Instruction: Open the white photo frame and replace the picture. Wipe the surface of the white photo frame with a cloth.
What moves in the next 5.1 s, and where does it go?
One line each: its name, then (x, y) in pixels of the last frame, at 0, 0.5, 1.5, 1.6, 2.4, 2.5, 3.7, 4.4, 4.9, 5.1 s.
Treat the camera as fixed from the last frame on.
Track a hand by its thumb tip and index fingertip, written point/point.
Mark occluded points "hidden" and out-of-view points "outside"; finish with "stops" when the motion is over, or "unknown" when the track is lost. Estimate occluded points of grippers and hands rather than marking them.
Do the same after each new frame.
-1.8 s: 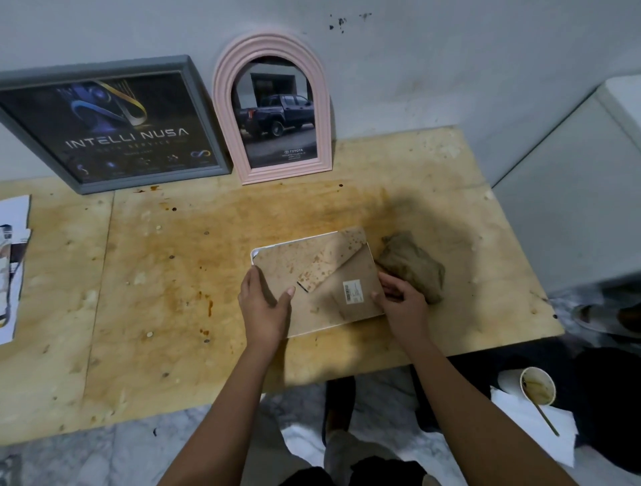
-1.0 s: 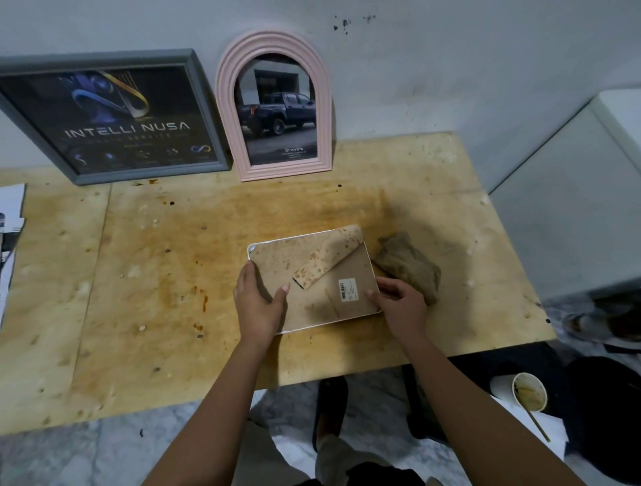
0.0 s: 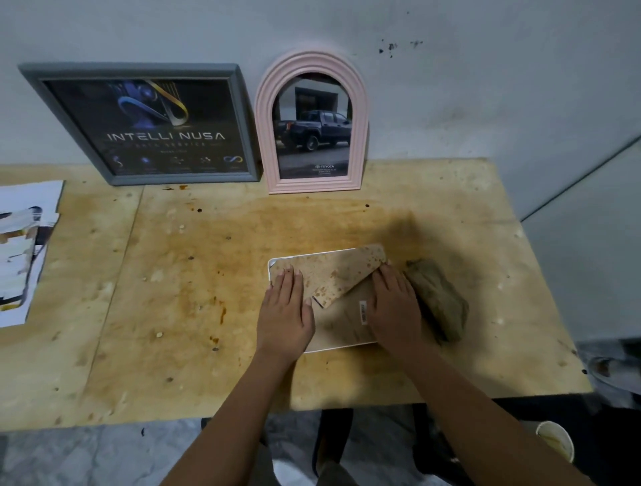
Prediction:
white photo frame: (330, 299) (330, 298) (329, 299) (329, 300) (327, 303) (325, 292) (345, 296) (347, 299) stops
brown cloth: (438, 298) (438, 298) (438, 298) (438, 298) (438, 298) (438, 298) (438, 298) (427, 287) (345, 275) (314, 306)
left hand: (307, 298)/(296, 268) (306, 297)/(297, 275) (298, 290)/(270, 261) (288, 285)/(262, 258) (271, 255)/(281, 257) (269, 240)/(283, 243) (296, 294)/(310, 282) (296, 311)/(296, 294) (297, 312)/(297, 298) (297, 315)/(301, 314)
right hand: (372, 296)/(378, 279) (366, 295)/(372, 280) (367, 299)/(384, 270) (367, 300)/(382, 272) (348, 341)/(359, 296) (353, 331)/(365, 288) (397, 302)/(386, 322) (425, 302)/(434, 279) (352, 250)/(344, 256) (318, 273)/(312, 264)

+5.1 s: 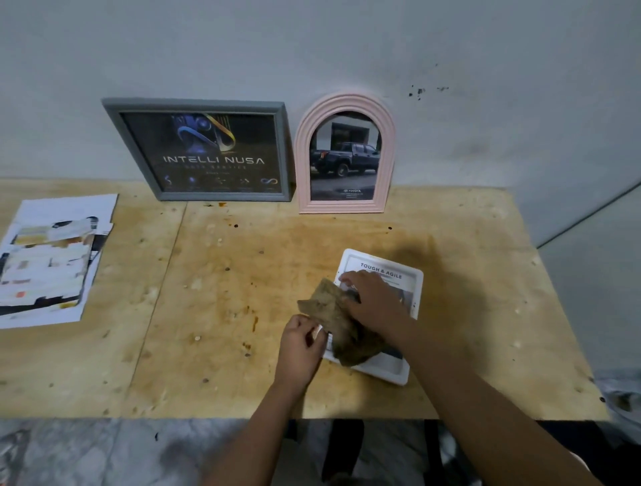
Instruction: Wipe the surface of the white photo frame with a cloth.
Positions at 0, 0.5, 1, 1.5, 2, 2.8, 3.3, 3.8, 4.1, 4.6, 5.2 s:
brown cloth: (340, 321) (334, 317) (337, 297) (347, 273) (383, 286) (399, 296) (358, 278) (392, 290) (396, 302) (386, 338) (403, 358)
left hand: (324, 329)/(327, 328) (324, 329)/(324, 330) (324, 344)/(321, 346) (327, 369)/(325, 345) (320, 337)/(319, 320) (342, 300)/(340, 275) (337, 303)/(338, 271) (335, 302)/(335, 280) (335, 305)/(334, 282) (337, 296)/(335, 269) (338, 297)/(332, 282)
right hand: (346, 290)/(339, 282) (335, 315)/(314, 303) (338, 286)/(324, 276) (360, 256)/(351, 237) (398, 268)/(397, 255) (410, 284)/(417, 267) (365, 270)/(359, 251) (415, 284)/(416, 256) (416, 296)/(427, 270) (407, 334)/(412, 309) (424, 345)/(417, 319)

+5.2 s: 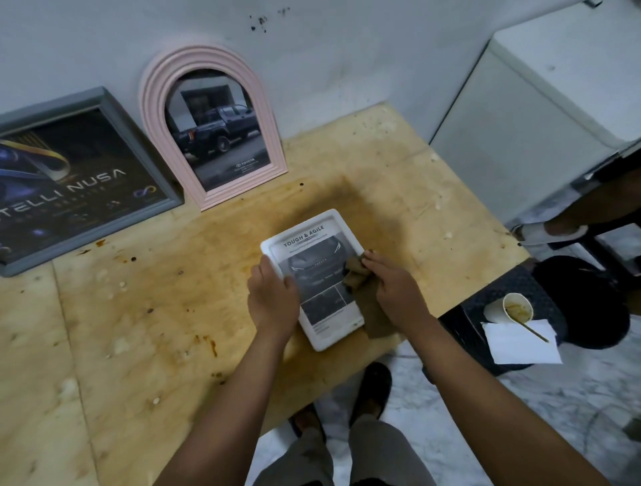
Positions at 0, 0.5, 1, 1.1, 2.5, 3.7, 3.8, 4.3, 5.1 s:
white photo frame: (319, 278) (323, 277) (326, 275) (326, 275) (328, 278) (329, 286) (329, 286) (330, 288) (333, 298)
brown cloth: (369, 297) (371, 329) (336, 371) (337, 375) (273, 228) (373, 331) (372, 334) (391, 338) (309, 253)
left hand: (284, 275)/(272, 264) (282, 280)/(284, 282) (285, 283)/(281, 280) (283, 283)/(280, 280) (286, 283)/(262, 267) (286, 286)/(267, 265) (287, 286)/(268, 265) (286, 286)/(266, 266) (290, 291)/(275, 266)
right hand: (381, 277)/(365, 257) (382, 306)/(374, 284) (353, 344)/(337, 322) (352, 346)/(333, 324) (311, 262)/(294, 242) (349, 319)/(326, 335) (345, 319)/(328, 335) (366, 303)/(353, 318) (330, 242)/(319, 244)

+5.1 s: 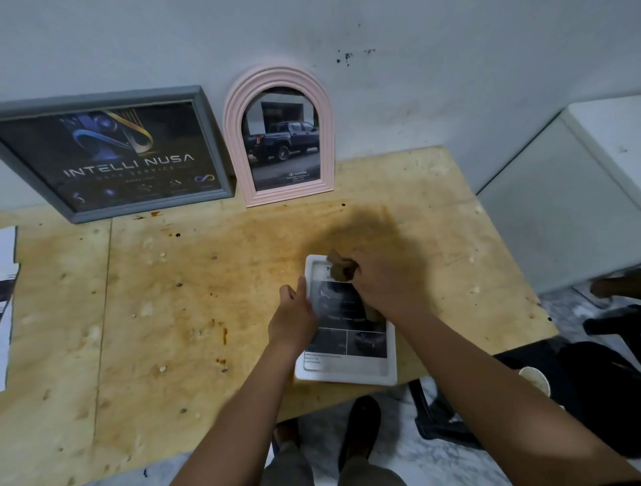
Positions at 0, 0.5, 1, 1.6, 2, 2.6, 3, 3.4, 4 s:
white photo frame: (347, 320) (346, 319) (345, 318) (344, 318) (347, 318) (348, 319) (376, 243) (386, 242) (355, 253)
brown cloth: (351, 277) (325, 281) (328, 278) (387, 295) (429, 289) (439, 297) stops
left hand: (308, 302)/(300, 275) (307, 311)/(298, 280) (304, 312)/(300, 282) (306, 314)/(300, 288) (306, 294)/(303, 286) (300, 311)/(303, 305) (356, 231)/(352, 230) (370, 209)/(353, 212) (335, 217)/(339, 203)
right hand: (358, 266)/(347, 265) (325, 280)/(319, 262) (330, 285)/(325, 262) (403, 272)/(393, 269) (421, 305)/(434, 277) (382, 315)/(382, 312) (404, 251)/(412, 251) (400, 247)/(392, 233) (380, 259)/(389, 236)

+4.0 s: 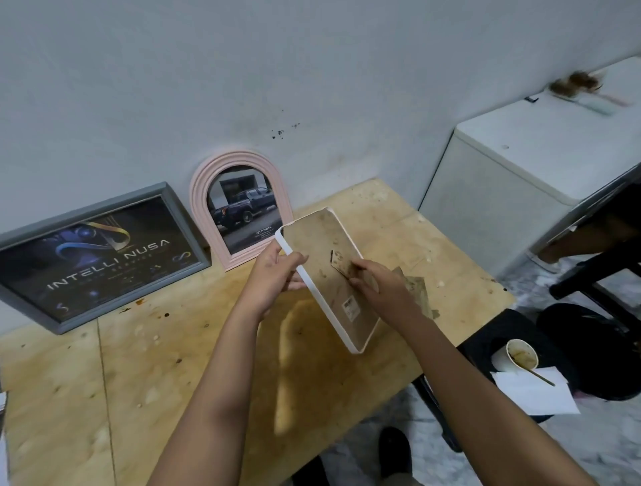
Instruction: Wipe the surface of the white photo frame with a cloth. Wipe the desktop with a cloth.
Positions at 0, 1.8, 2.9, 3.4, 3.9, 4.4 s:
white photo frame: (330, 279) (363, 200) (380, 212) (377, 212) (385, 206) (385, 206)
brown cloth: (416, 294) (416, 294) (416, 294) (416, 294) (416, 294) (362, 271)
left hand: (306, 254)/(306, 242) (367, 137)/(357, 151) (351, 188)/(362, 188) (350, 194)/(356, 190) (345, 219)/(336, 214) (290, 308)/(278, 293)
right hand: (353, 278)/(355, 258) (384, 219)/(380, 190) (399, 214)/(392, 204) (394, 216)/(393, 200) (411, 244)/(422, 234) (371, 284)/(363, 263)

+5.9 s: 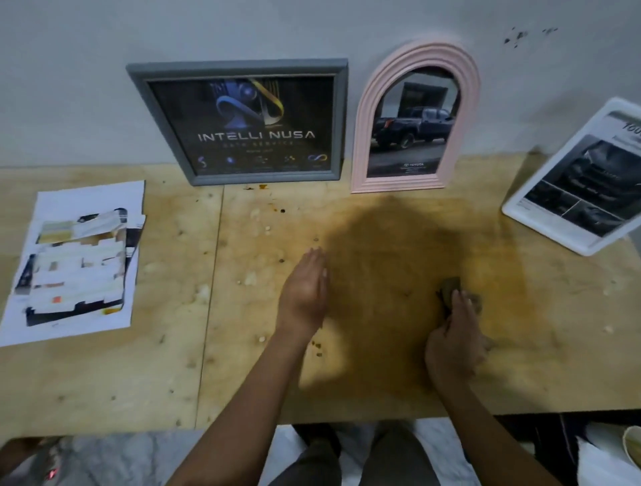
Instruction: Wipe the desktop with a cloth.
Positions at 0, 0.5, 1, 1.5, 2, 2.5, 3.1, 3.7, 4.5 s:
brown cloth: (459, 306) (354, 308) (322, 360) (327, 257) (281, 213) (197, 222) (220, 216) (229, 220) (311, 228)
left hand: (323, 269)/(323, 251) (211, 320)/(206, 296) (209, 321)/(203, 295) (207, 285)/(203, 264) (207, 283)/(205, 260) (206, 282)/(207, 259) (205, 283)/(204, 261) stops
right hand: (450, 321)/(462, 292) (342, 320)/(345, 288) (331, 373)/(301, 359) (333, 262)/(331, 235) (273, 217)/(279, 188) (197, 228)/(174, 210) (220, 212)/(225, 189) (231, 211)/(240, 187) (315, 222)/(329, 202)

